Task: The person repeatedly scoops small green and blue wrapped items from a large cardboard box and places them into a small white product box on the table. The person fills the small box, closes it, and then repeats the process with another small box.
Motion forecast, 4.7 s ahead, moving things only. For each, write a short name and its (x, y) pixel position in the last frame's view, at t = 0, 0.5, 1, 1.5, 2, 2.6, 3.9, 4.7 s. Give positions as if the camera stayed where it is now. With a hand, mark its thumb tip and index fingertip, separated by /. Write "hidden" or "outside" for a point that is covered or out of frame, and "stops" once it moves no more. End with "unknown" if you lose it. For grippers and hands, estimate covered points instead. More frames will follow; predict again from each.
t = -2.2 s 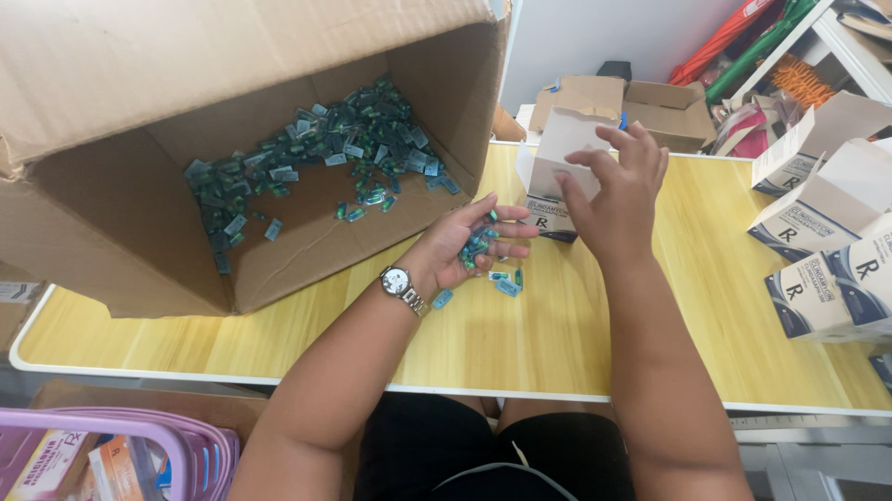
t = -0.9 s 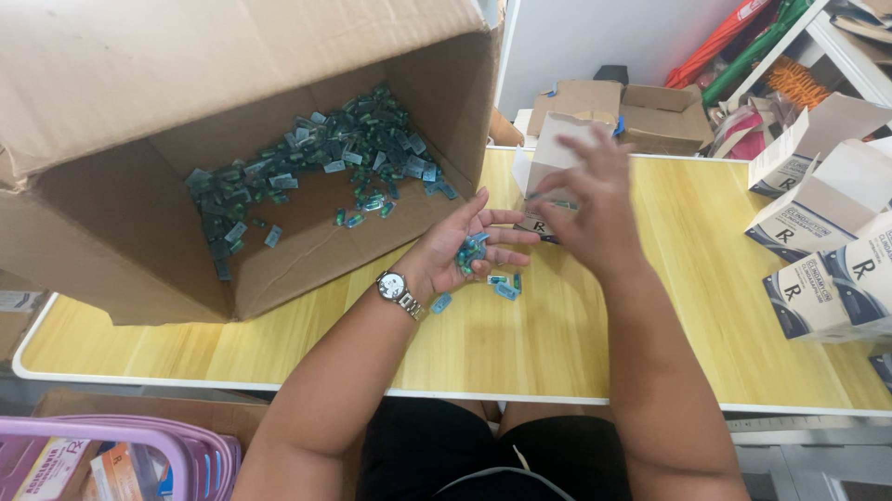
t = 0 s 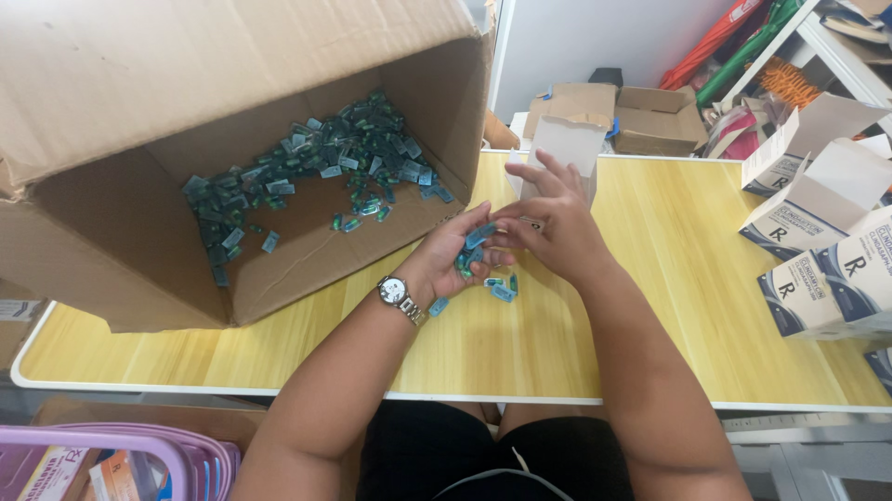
left hand: (482, 200)/(503, 224) (478, 198)/(511, 229) (467, 191)/(506, 225) (455, 193)/(487, 216) (457, 196)/(486, 216) (454, 194)/(488, 216) (461, 187)/(505, 218) (454, 186)/(506, 215)
right hand: (505, 227)/(502, 218) (507, 233)/(506, 212) (548, 183)/(558, 169) (470, 263)/(466, 250) (482, 240)/(481, 220) (490, 262)/(480, 234) (479, 256)/(476, 237) (495, 246)/(490, 225)

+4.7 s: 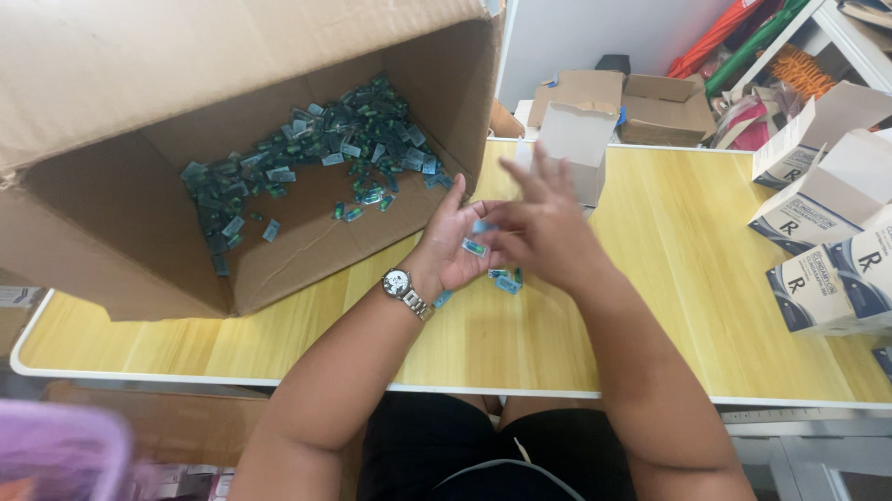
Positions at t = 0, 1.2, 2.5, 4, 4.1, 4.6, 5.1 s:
handful of blue-green wrapped capsules: (474, 245) hidden (481, 217) hidden hidden hidden (453, 255)
left hand: (456, 176)/(509, 206) (515, 292)/(506, 242) (482, 191)/(480, 200) (480, 269)/(442, 226) (488, 286)/(445, 228) (488, 279)/(471, 230) (465, 259)/(477, 224)
right hand: (498, 238)/(492, 217) (536, 195)/(548, 167) (490, 229)/(502, 207) (484, 218)/(482, 206) (463, 235)/(457, 221) (450, 236)/(441, 211) (515, 244)/(501, 235)

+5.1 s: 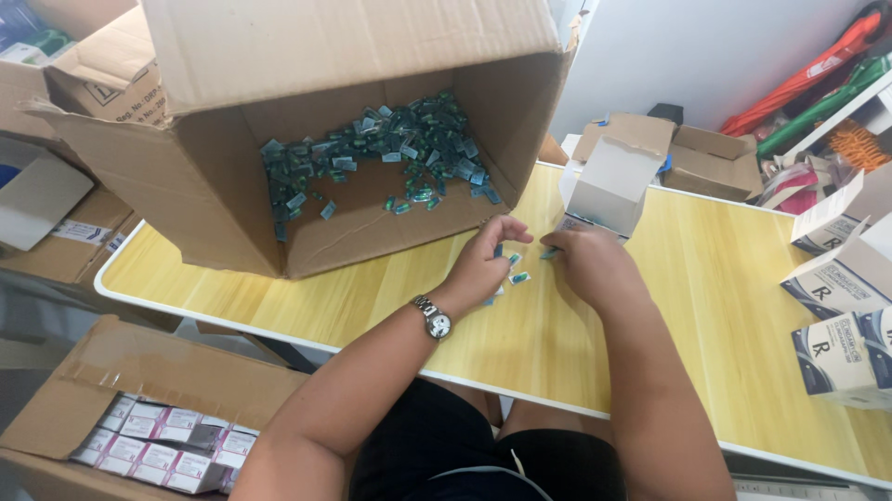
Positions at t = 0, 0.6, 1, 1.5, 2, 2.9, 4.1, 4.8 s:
handful of blue-green wrapped capsules: (499, 252) hidden hidden hidden (535, 262) hidden (502, 248) (506, 245)
left hand: (509, 257)/(527, 228) (536, 286)/(530, 259) (546, 275)/(539, 263) (545, 270)/(537, 259) (547, 272)/(541, 261) (546, 232)/(551, 237) (509, 198)/(521, 225) (505, 192)/(532, 227)
right hand: (560, 252)/(547, 242) (548, 256)/(542, 252) (561, 248)/(561, 234) (603, 208)/(613, 187) (605, 204)/(604, 187) (546, 247)/(550, 223) (506, 256)/(511, 229) (510, 254)/(511, 236)

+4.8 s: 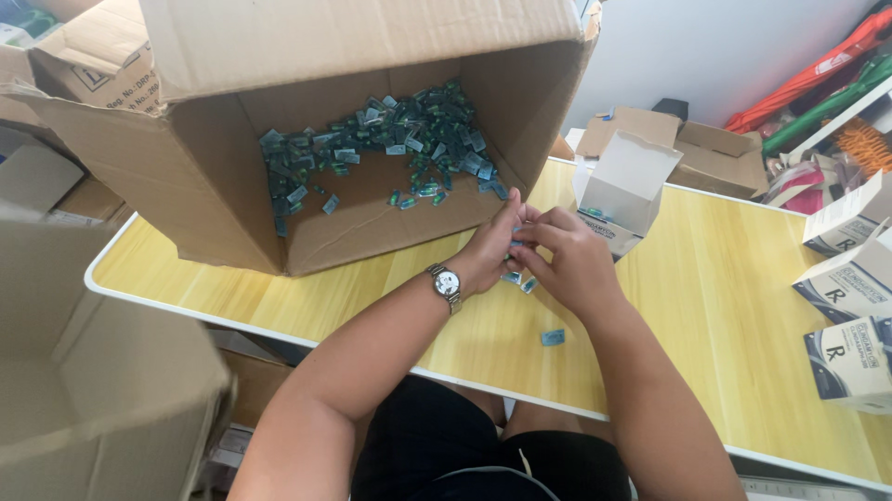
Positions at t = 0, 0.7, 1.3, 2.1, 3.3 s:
left hand: (514, 191)/(540, 227) (499, 184)/(548, 212) (511, 187)/(549, 211) (510, 244)/(544, 226) (522, 294)/(510, 274)
right hand: (520, 255)/(520, 236) (510, 266)/(519, 238) (621, 193)/(628, 200) (552, 251)/(546, 239) (565, 263)/(561, 246)

